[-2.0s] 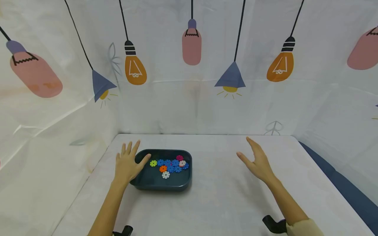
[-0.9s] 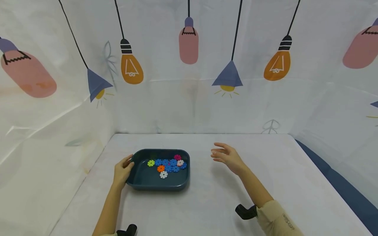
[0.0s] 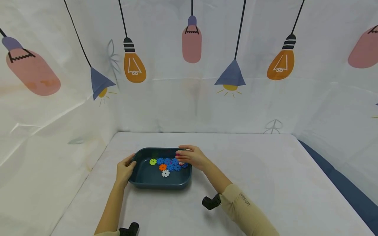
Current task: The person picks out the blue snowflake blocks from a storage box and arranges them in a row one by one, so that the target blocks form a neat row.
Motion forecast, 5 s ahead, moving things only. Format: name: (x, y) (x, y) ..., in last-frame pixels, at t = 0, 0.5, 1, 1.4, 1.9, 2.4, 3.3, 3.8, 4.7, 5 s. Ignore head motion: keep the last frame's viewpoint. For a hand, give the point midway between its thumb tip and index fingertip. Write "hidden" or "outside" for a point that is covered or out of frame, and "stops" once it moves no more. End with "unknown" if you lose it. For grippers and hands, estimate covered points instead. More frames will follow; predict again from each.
blue snowflake block: (161, 161) (161, 161) (161, 161) (161, 161) (157, 163) (154, 164) (140, 177) (139, 179) (136, 179) (143, 173)
right hand: (179, 151) (167, 152) (164, 155) (162, 157) (156, 160) (154, 159) (140, 171) (140, 176) (136, 180) (143, 172)

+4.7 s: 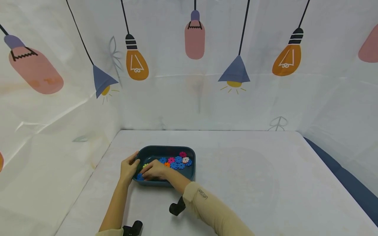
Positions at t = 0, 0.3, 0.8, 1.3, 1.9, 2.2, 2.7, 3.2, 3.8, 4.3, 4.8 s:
blue snowflake block: (140, 177) (146, 171) (164, 159) (194, 151) (207, 158) (205, 160) stops
blue snowflake block: hidden hidden (159, 163) (159, 163) (159, 163) (159, 163) (159, 163) (159, 163) (159, 163) (157, 164) (142, 179)
right hand: (139, 178) (147, 171) (166, 158) (197, 150) (211, 158) (209, 160) (208, 154) (184, 150) (160, 156) (158, 160) (142, 178)

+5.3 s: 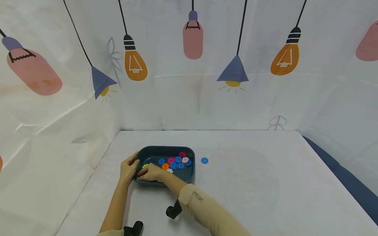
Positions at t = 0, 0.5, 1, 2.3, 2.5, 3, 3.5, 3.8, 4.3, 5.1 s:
blue snowflake block: (146, 172) (151, 165) (187, 151) (213, 159) stops
right hand: (135, 181) (152, 165) (191, 151) (218, 159) (217, 159) (217, 161) (212, 156) (195, 147) (168, 151) (158, 160)

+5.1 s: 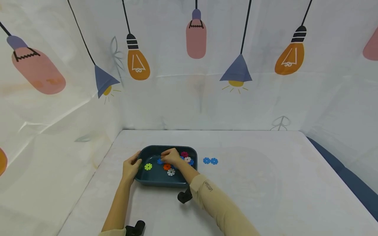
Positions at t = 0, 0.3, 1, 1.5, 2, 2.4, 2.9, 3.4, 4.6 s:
blue snowflake block: (161, 161) (158, 162) (150, 170) (144, 177) (167, 158) (195, 151) (220, 153) (224, 160) (221, 160)
right hand: (160, 159) (157, 159) (141, 181) (145, 178) (169, 157) (198, 151) (225, 153) (230, 160) (227, 161)

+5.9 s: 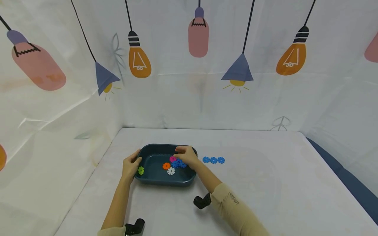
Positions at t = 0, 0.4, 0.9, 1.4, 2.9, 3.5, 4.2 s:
blue snowflake block: (175, 165) (169, 171) (164, 177) (164, 177) (164, 177) hidden hidden
right hand: (174, 154) (168, 161) (166, 168) (154, 181) (163, 170) (156, 182) (148, 181)

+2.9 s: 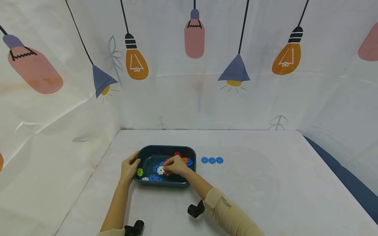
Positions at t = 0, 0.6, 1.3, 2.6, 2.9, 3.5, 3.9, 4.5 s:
blue snowflake block: (159, 179) hidden hidden (145, 180) (143, 179) (144, 179) (145, 178) (159, 167)
right hand: (161, 171) (155, 183) (146, 183) (146, 182) (146, 182) (144, 183) (144, 183) (160, 167)

